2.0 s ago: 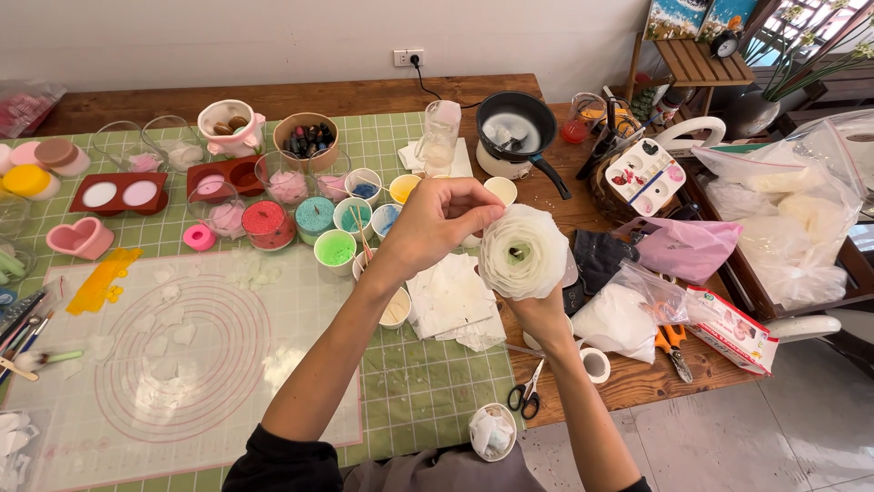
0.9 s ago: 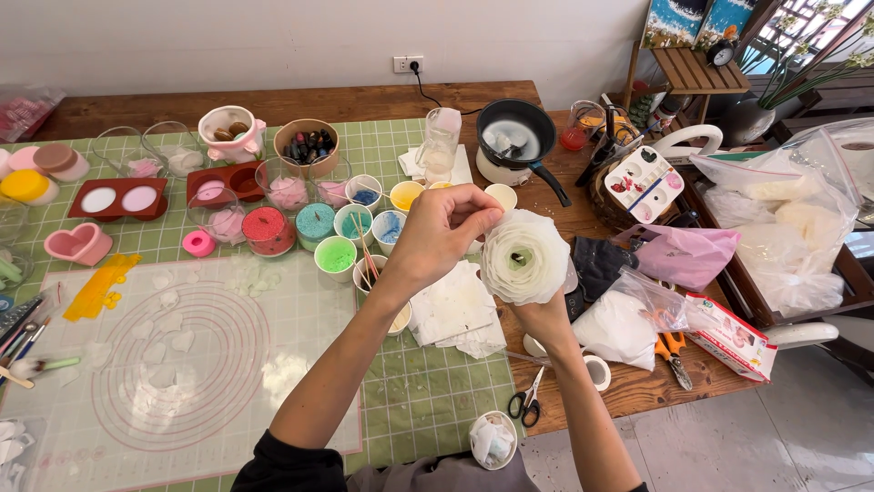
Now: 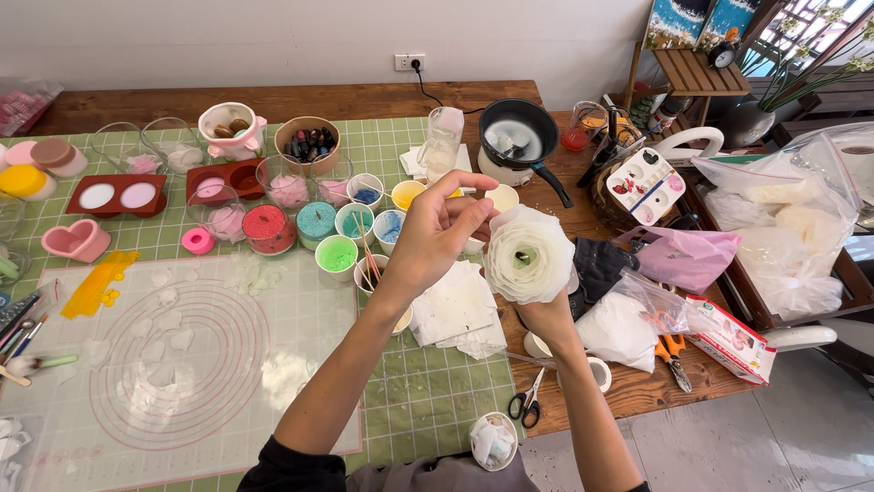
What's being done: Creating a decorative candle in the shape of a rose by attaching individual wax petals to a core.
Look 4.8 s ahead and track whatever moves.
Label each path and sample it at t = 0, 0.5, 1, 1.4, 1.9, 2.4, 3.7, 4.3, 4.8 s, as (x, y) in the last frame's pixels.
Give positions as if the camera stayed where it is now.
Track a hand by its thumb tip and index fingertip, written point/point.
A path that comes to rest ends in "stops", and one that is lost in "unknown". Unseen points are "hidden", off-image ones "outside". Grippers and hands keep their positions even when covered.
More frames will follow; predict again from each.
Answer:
white wax rose on a green stem: (527, 256) (527, 256) (524, 264) (522, 257) (511, 256) (496, 247) (493, 236) (484, 259) (529, 268)
thin white wax petal: hidden hidden hidden hidden hidden hidden (168, 360) (235, 303) (297, 250)
left hand: (488, 204)/(495, 189) (494, 219)/(491, 191) (490, 215)/(492, 195) (492, 216)/(493, 196) (483, 218)/(483, 196) (451, 217)/(448, 194) (187, 365)/(166, 361) (209, 343)/(193, 332) (296, 250)/(292, 243)
right hand: (493, 275)/(503, 241) (493, 275)/(500, 244) (497, 284)/(513, 238) (492, 282)/(505, 235) (487, 279)/(497, 237) (475, 268)/(480, 236) (467, 261)/(469, 240) (456, 278)/(455, 258) (506, 284)/(515, 260)

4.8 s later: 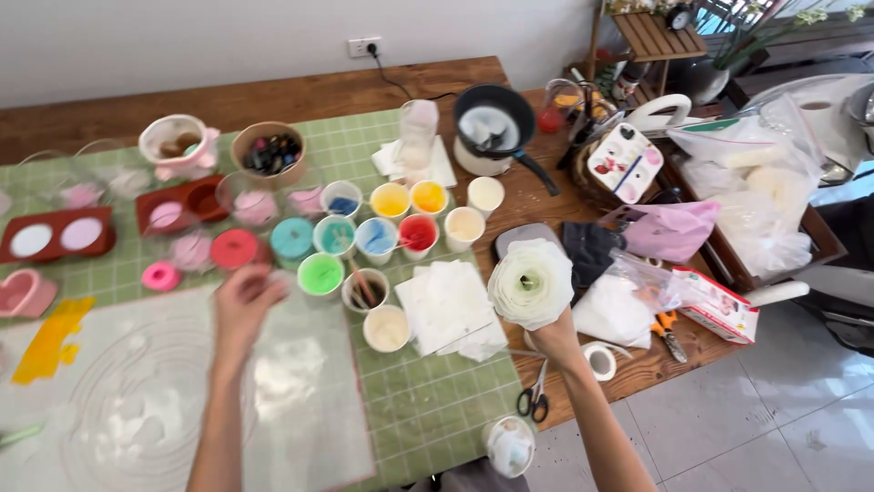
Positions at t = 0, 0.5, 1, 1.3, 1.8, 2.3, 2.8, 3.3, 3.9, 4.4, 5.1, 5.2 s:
white wax rose on a green stem: (531, 283) (608, 241) (609, 226) (603, 225) (535, 240) (439, 262) (450, 266) (527, 224) (576, 192) (577, 197) (575, 212) (567, 220)
thin white wax petal: (280, 284) (488, 126) (488, 133) hidden hidden hidden hidden hidden hidden hidden hidden hidden
thin white wax petal: hidden hidden hidden hidden hidden (151, 400) (207, 359) (485, 183) hidden hidden (517, 142) (527, 168)
left hand: (280, 286)/(273, 278) (485, 125)/(485, 122) (483, 133)/(484, 132) (483, 137)/(480, 136) (309, 314)/(306, 314) (161, 401)/(155, 397) (212, 361)/(204, 353) (475, 183)/(477, 182) (478, 134)/(480, 132) (480, 133)/(481, 131) (508, 140)/(506, 139) (518, 162)/(514, 160)
right hand: (509, 302)/(516, 275) (576, 261)/(581, 239) (578, 247)/(583, 218) (574, 245)/(575, 216) (511, 272)/(505, 236) (419, 305)/(406, 264) (428, 307)/(417, 264) (503, 248)/(510, 218) (552, 209)/(559, 186) (553, 214)/(560, 189) (539, 236)/(550, 197) (529, 245)/(544, 197)

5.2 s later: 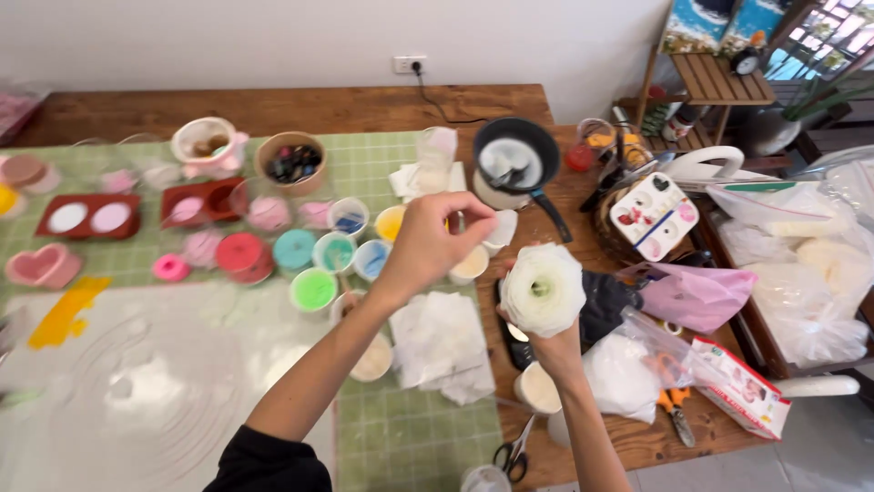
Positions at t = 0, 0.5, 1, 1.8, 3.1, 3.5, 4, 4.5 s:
white wax rose on a green stem: (542, 290) (493, 316) (471, 323) (463, 327) (463, 325) (462, 323) (478, 313) (477, 318)
thin white wax petal: (501, 228) (454, 289) (436, 295) (427, 299) (460, 295) (459, 292) (437, 287) (438, 294)
left hand: (492, 221)/(489, 217) (453, 284)/(452, 280) (433, 293)/(441, 285) (416, 304)/(423, 295) (450, 289)/(459, 278) (432, 286)/(464, 282) (429, 297)/(449, 285) (430, 297)/(446, 287)
right hand: (497, 310)/(520, 260) (448, 338)/(473, 293) (421, 346)/(446, 298) (419, 354)/(441, 304) (427, 357)/(439, 314) (430, 357)/(443, 314) (440, 343)/(451, 306) (443, 340)/(455, 303)

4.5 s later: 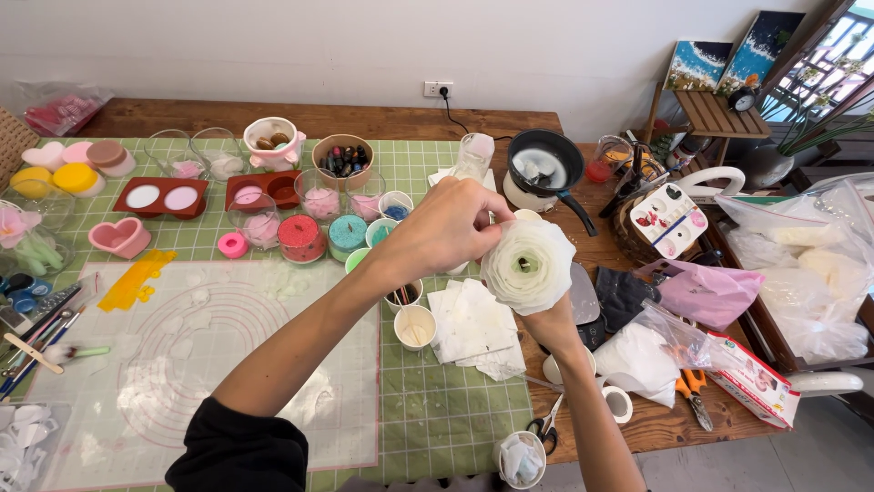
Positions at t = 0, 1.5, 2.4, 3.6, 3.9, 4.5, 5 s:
white wax rose on a green stem: (527, 265) (520, 266) (524, 245) (485, 244) (450, 247) (432, 241) (444, 250)
thin white wax petal: hidden hidden hidden hidden hidden (282, 333) (279, 268)
left hand: (501, 229)/(512, 224) (491, 233)/(511, 229) (521, 303)/(503, 199) (189, 317)/(178, 306) (189, 340)/(188, 337) (280, 332)/(274, 329) (275, 261)/(273, 251)
right hand: (496, 285)/(508, 253) (486, 289)/(498, 258) (498, 276)/(511, 243) (451, 269)/(458, 228) (423, 277)/(422, 235) (403, 279)/(404, 234) (411, 278)/(426, 237)

